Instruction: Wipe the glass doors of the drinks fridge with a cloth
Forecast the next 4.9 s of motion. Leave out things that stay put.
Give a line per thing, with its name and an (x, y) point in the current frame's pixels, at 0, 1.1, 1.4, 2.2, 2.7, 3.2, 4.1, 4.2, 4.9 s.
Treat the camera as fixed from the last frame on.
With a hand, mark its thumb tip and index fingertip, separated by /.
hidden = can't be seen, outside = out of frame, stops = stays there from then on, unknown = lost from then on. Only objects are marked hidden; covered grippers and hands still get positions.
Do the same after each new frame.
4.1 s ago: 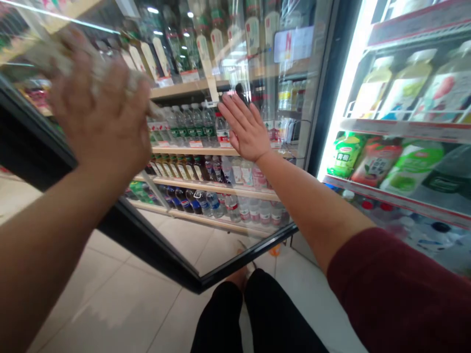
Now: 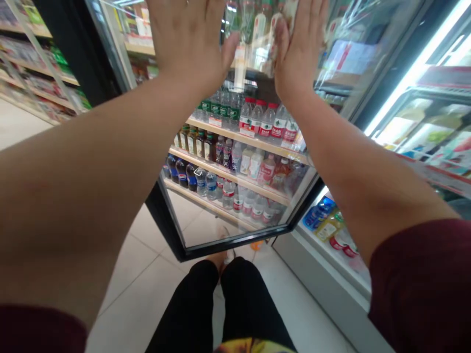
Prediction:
beige patterned cloth: (293, 29) (312, 70) (330, 53) (346, 66) (342, 90) (335, 118) (325, 87) (335, 61) (290, 55)
right hand: (277, 34)/outside (300, 62)/(328, 30) (316, 48)/(349, 21) (340, 65)/(370, 51) (348, 78)/(371, 71) (338, 108)/(359, 99) (326, 75)/(352, 57) (327, 59)/(357, 41) (275, 50)/(298, 15)

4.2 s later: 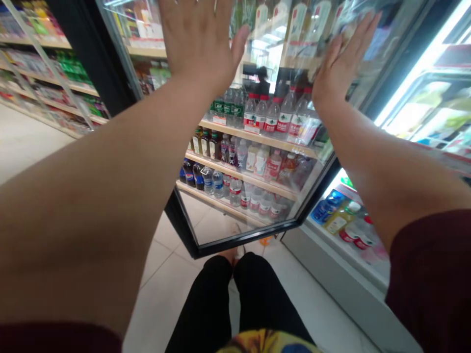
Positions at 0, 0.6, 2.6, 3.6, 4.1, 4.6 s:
beige patterned cloth: (342, 47) (296, 44) outside (344, 45) (345, 79) (336, 108)
left hand: (241, 45)/outside (233, 43)/outside (230, 55)/outside (242, 46)/outside (235, 51)/outside (236, 48)/outside
right hand: (334, 46)/(366, 24) (281, 41)/(304, 2) outside (335, 34)/outside (341, 69)/(366, 51) (332, 105)/(352, 83)

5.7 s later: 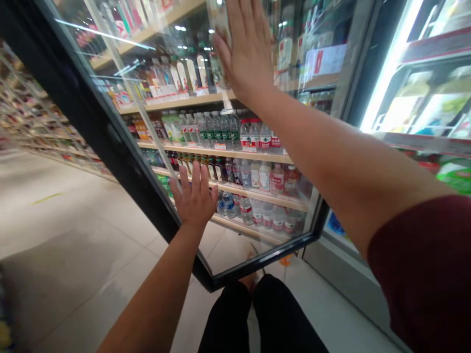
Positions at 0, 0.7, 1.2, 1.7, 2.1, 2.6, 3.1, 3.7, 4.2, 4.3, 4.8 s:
beige patterned cloth: (232, 24) (182, 69) (217, 114) (247, 166) (263, 171) (246, 184) (226, 183) (217, 203) (161, 157) (168, 180) (177, 187)
left hand: (216, 185)/(204, 164) (216, 185)/(204, 165) (217, 184)/(207, 164) (218, 183)/(208, 164) (216, 184)/(205, 164) (216, 183)/(205, 164) (217, 190)/(205, 166) (222, 209)/(233, 201) (196, 178)/(188, 152) (198, 197)/(186, 176) (204, 202)/(193, 184)
right hand: (214, 31)/outside (184, 94)/(160, 53) (199, 133)/(196, 99) (233, 173)/(233, 148) (251, 176)/(256, 154) (236, 190)/(228, 174) (217, 187)/(203, 171) (260, 169)/(257, 150) stops

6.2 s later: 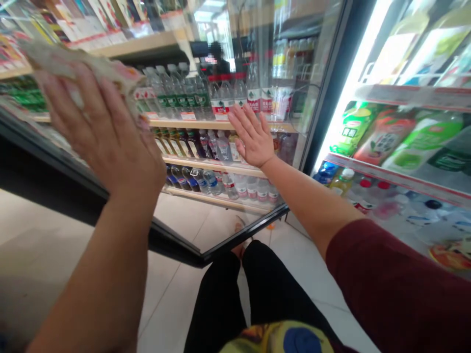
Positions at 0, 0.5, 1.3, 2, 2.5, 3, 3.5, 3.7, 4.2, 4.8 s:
beige patterned cloth: (88, 83) (147, 111) (133, 87) (181, 182) (178, 203) (172, 189) (186, 180) (138, 137) (122, 118) (137, 78)
left hand: (160, 136)/(128, 92) (184, 148)/(169, 116) (184, 140)/(165, 102) (190, 190)/(187, 172) (189, 209)/(186, 193) (188, 200)/(183, 182) (200, 190)/(199, 172) (178, 168)/(156, 140) (171, 157)/(146, 125) (168, 110)/(150, 73)

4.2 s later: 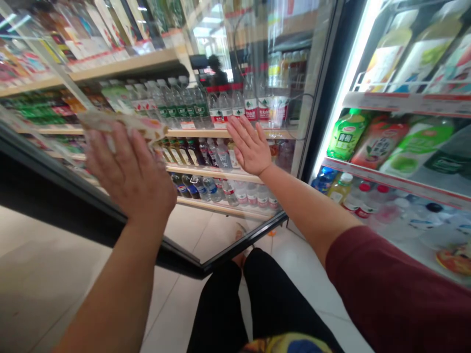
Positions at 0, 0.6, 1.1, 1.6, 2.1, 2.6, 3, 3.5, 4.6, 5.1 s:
beige patterned cloth: (124, 132) (138, 95) (145, 93) (235, 45) (201, 39) (239, 58) (265, 59) (285, 79) (287, 15) outside
left hand: (170, 167)/(146, 138) (167, 123)/(151, 90) (177, 158)/(158, 98) (174, 124)/(121, 71) (174, 131)/(123, 71) (173, 132)/(123, 67) (175, 132)/(122, 70) (175, 130)/(123, 72) (175, 129)/(118, 74) (175, 129)/(122, 69)
right hand: (234, 147)/(223, 127) (237, 149)/(226, 128) (147, 137)/(114, 100) (226, 77)/(207, 22) (182, 64)/(160, 3) (225, 59)/(218, 7) (254, 56)/(265, 13) (280, 82)/(295, 50) (279, 13)/outside (222, 20)/outside

